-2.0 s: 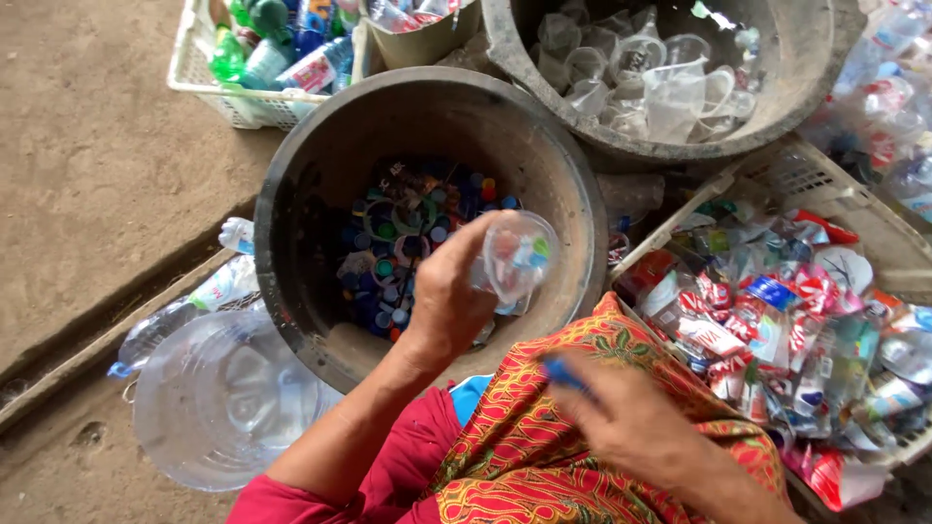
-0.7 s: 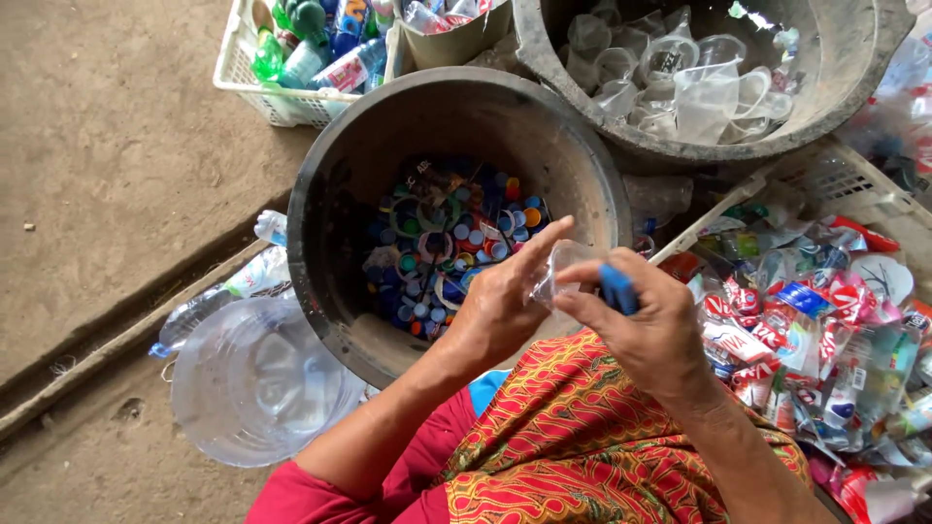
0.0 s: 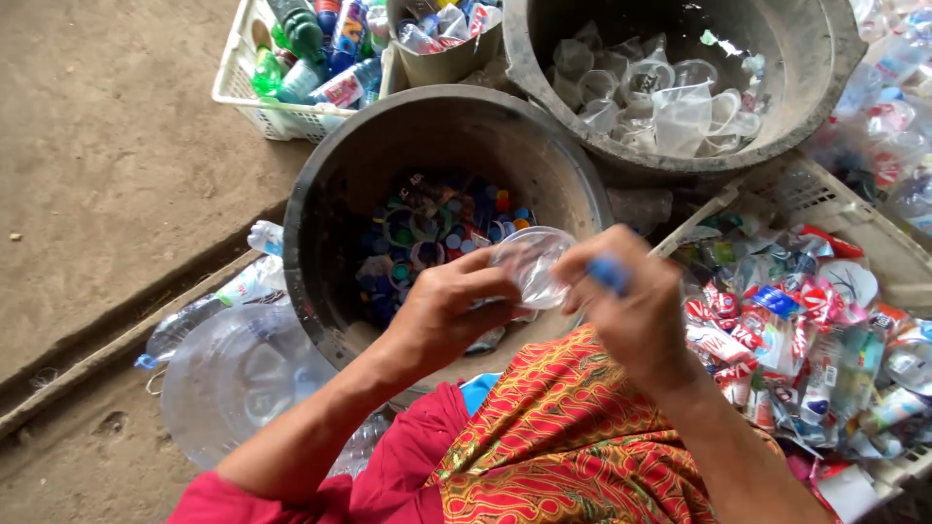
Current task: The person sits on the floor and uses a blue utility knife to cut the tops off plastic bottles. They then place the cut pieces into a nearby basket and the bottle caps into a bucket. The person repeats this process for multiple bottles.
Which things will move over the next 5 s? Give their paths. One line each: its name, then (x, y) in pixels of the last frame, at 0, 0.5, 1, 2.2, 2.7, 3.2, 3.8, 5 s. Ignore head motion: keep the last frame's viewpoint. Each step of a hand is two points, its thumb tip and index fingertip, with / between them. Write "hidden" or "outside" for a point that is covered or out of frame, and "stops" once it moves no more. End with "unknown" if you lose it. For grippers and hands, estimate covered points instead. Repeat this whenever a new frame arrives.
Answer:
blue utility knife: (606, 275) (604, 307) (698, 254) (803, 416) (779, 355) outside outside outside
clear plastic cup with blue-green lid: (533, 268) (528, 283) (536, 307) (684, 160) hidden hidden hidden hidden
left hand: (521, 315)/(519, 314) (523, 308)/(527, 297) (518, 321)/(520, 320) (667, 154)/(648, 131) (770, 374)/(775, 337) (852, 489)/(892, 480) (749, 392)/(756, 385) outside
right hand: (559, 266)/(564, 268) (556, 288)/(565, 265) (660, 225)/(675, 232) (775, 403)/(787, 386) (745, 365)/(733, 370) outside outside outside

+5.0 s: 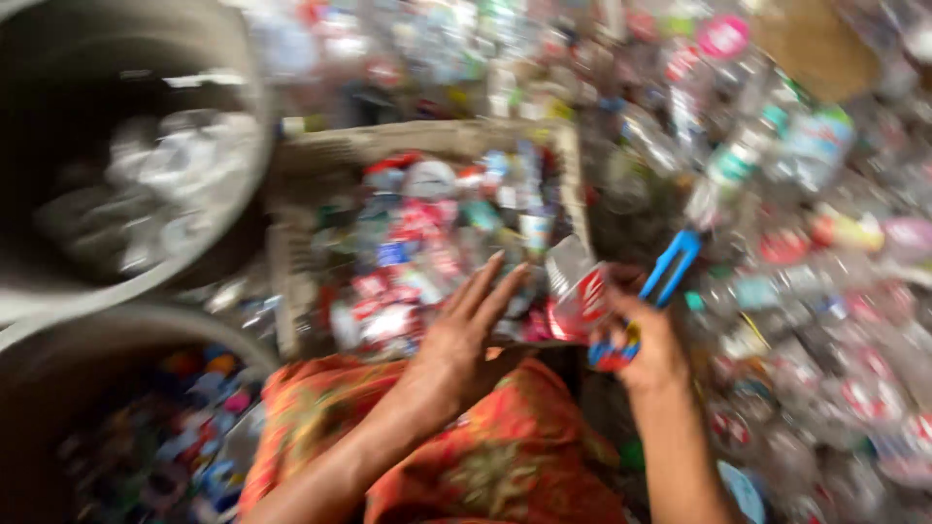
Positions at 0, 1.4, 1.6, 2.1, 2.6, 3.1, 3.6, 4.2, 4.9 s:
blue utility knife: (655, 291) (292, 363) (312, 358) (377, 381) (378, 351) (357, 316) (235, 354) (376, 356) (419, 356)
clear plastic cup with red lid: (577, 291) (199, 400) (208, 392) (293, 412) (288, 352) (252, 331) (149, 413) (241, 359) (253, 351)
left hand: (524, 353)/(522, 268) (91, 414)/(119, 360) (196, 476)/(131, 383) (321, 513)/(226, 371) (284, 378)/(277, 308) (261, 376)/(225, 309) (117, 493)/(155, 391) (259, 388)/(243, 322) (290, 365)/(241, 310)
right hand: (616, 280)/(609, 286) (256, 370)/(269, 357) (268, 361)/(279, 348) (349, 399)/(361, 418) (338, 377)/(349, 364) (321, 374)/(321, 311) (222, 418)/(230, 402) (354, 384)/(357, 385) (414, 382)/(391, 289)

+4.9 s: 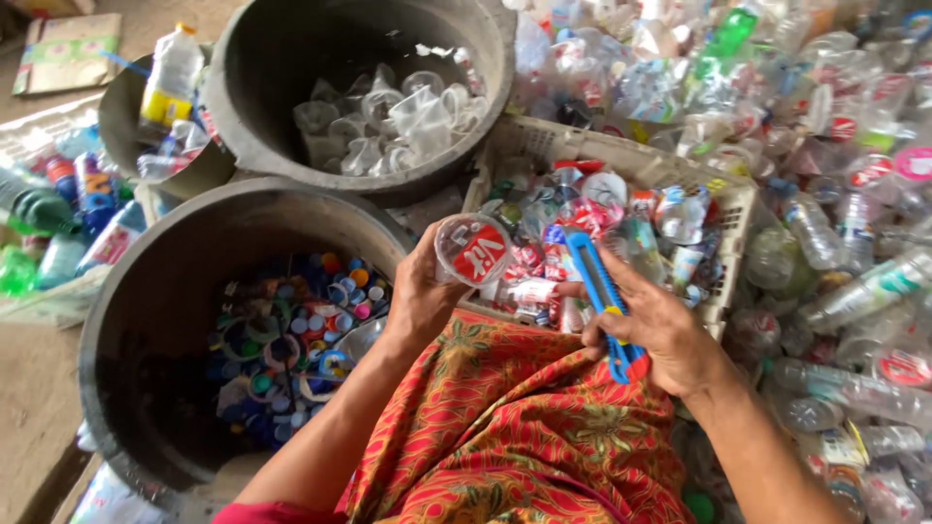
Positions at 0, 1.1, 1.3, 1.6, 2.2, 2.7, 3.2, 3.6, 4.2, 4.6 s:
blue utility knife: (604, 303) (503, 302) (635, 315) (639, 315) (483, 334) (467, 290) (508, 349) (529, 270) (601, 269) (577, 277)
clear plastic cup with red lid: (472, 252) (468, 312) (463, 310) (461, 302) (409, 265) (437, 285) (430, 281) (477, 251) (549, 241) (537, 242)
left hand: (494, 273)/(477, 218) (454, 311)/(459, 280) (443, 315)/(457, 274) (440, 323)/(455, 257) (410, 281)/(390, 222) (438, 299)/(420, 250) (431, 282)/(426, 242) (468, 287)/(458, 197) (541, 275)/(542, 270) (535, 263)/(544, 252)
right hand: (601, 318)/(593, 245) (513, 306)/(494, 272) (511, 305)/(482, 271) (514, 297)/(488, 260) (480, 333)/(473, 314) (439, 300)/(431, 267) (461, 332)/(454, 328) (481, 291)/(484, 268) (572, 243)/(573, 249) (567, 236)/(570, 241)

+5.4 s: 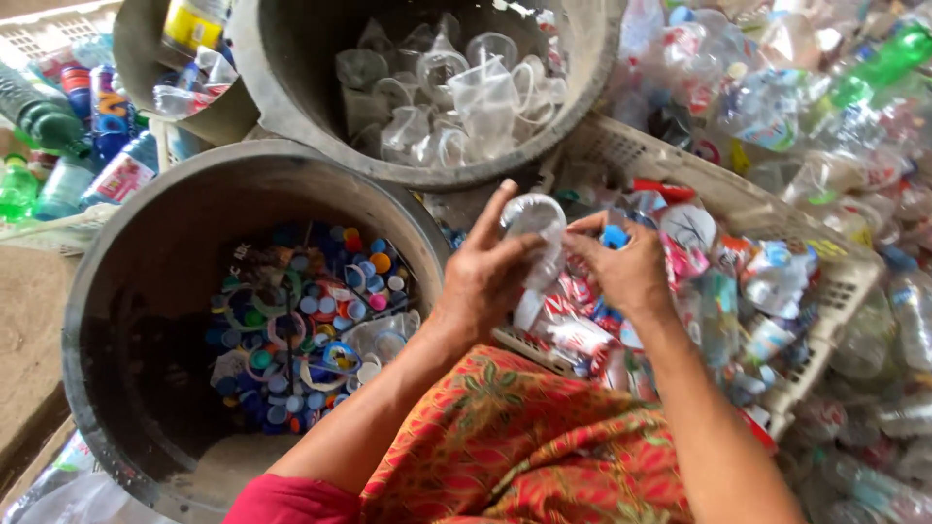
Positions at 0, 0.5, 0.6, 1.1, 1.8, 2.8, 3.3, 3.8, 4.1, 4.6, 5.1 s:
blue utility knife: (615, 237) (503, 152) (496, 159) (674, 372) (795, 455) (784, 470) (632, 412) (448, 370) (459, 366) (522, 396) (595, 410)
clear plastic cup with red lid: (532, 236) (447, 85) (450, 87) hidden hidden hidden hidden hidden hidden hidden hidden
clear plastic cup with red lid: hidden hidden hidden hidden hidden (753, 416) (596, 328) (335, 332) (390, 388) (442, 415) (508, 415)
left hand: (529, 249)/(539, 240) (466, 124)/(446, 70) (460, 135)/(444, 85) (556, 278)/(566, 260) (621, 425)/(640, 408) (752, 478)/(744, 381) (616, 385)/(573, 305) (328, 356)/(323, 322) (394, 441)/(357, 336) (441, 465)/(435, 380) (514, 476)/(510, 387)
right hand: (566, 244)/(576, 228) (457, 96)/(478, 77) (456, 115)/(480, 97) (691, 318)/(657, 318) (776, 452)/(786, 443) (758, 438)/(760, 440) (594, 377)/(611, 374) (412, 362)/(422, 355) (414, 379)/(423, 341) (465, 430)/(469, 372) (559, 399)/(566, 371)

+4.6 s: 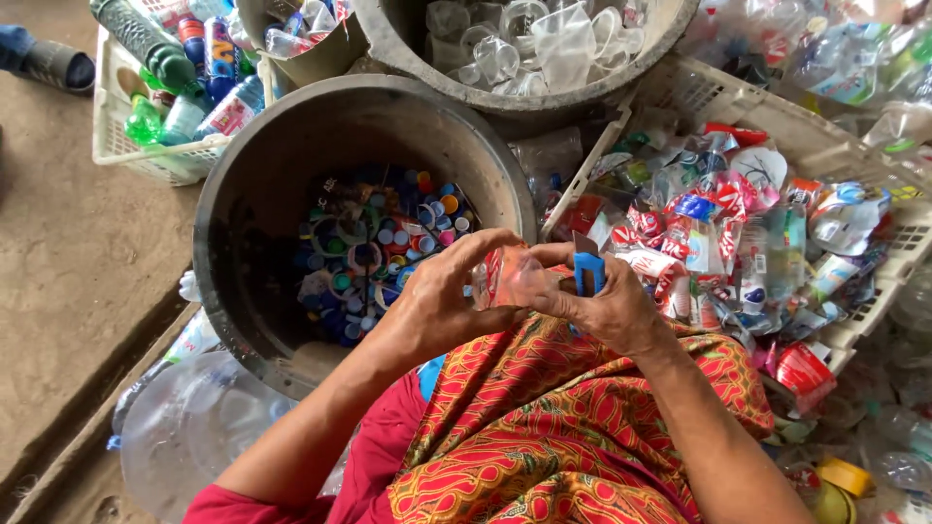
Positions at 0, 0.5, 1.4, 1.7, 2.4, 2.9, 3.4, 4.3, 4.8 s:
blue utility knife: (587, 274) (656, 284) (588, 386) (671, 294) (641, 306) (621, 315) (650, 324) (629, 322) (603, 319)
clear plastic cup with red lid: (515, 279) (579, 270) (602, 307) (582, 273) (583, 274) (575, 271) (589, 275) (591, 311) (565, 338)
left hand: (516, 314)/(517, 235) (586, 307)/(592, 213) (630, 280)/(644, 262) (591, 236)/(609, 224) (592, 242)/(595, 234) (581, 250)/(587, 238) (587, 259)/(597, 224) (567, 331)/(594, 263) (554, 351)/(604, 277)
right hand: (534, 300)/(538, 255) (622, 271)/(629, 253) (607, 282)/(588, 270) (665, 270)/(651, 253) (630, 285)/(601, 233) (610, 313)/(587, 278) (620, 290)/(623, 270) (583, 329)/(570, 311) (561, 329)/(566, 327)

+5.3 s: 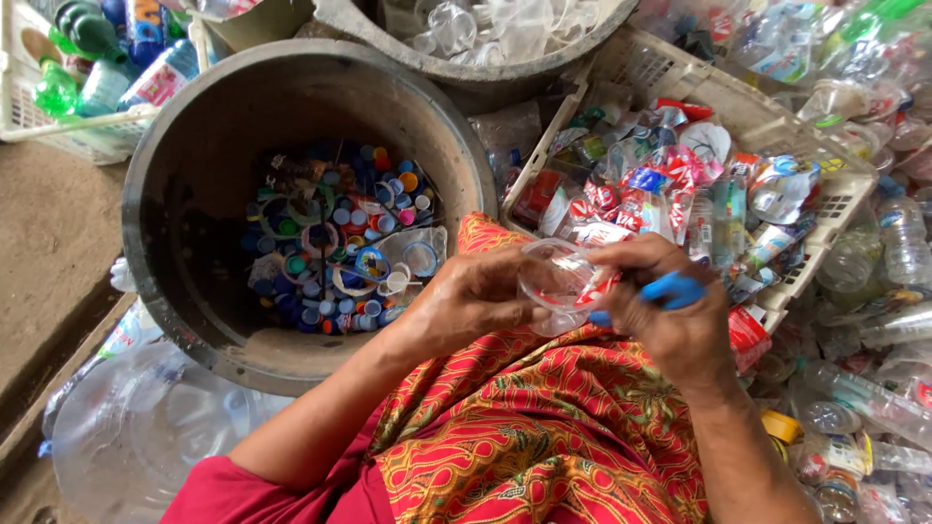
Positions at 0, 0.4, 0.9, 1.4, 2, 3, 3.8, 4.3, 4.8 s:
blue utility knife: (658, 293) (672, 276) (714, 212) (707, 215) (682, 272) (704, 301) (710, 246) (707, 231) (679, 220)
clear plastic cup with red lid: (562, 282) (604, 228) (622, 211) (638, 220) (595, 190) (588, 204) (610, 205) (625, 201) (631, 205)
left hand: (543, 311)/(554, 289) (594, 270)/(604, 257) (617, 245)/(628, 236) (614, 260)/(649, 222) (590, 229)/(588, 223) (588, 237)/(589, 239) (604, 243)/(599, 234) (620, 248)/(626, 243) (636, 245)/(639, 242)
right hand: (589, 305)/(599, 262) (612, 258)/(625, 252) (678, 202)/(699, 198) (663, 227)/(665, 196) (671, 241)/(669, 231) (647, 263)/(629, 230) (692, 216)/(683, 197) (652, 231)/(674, 206) (664, 219)/(672, 226)

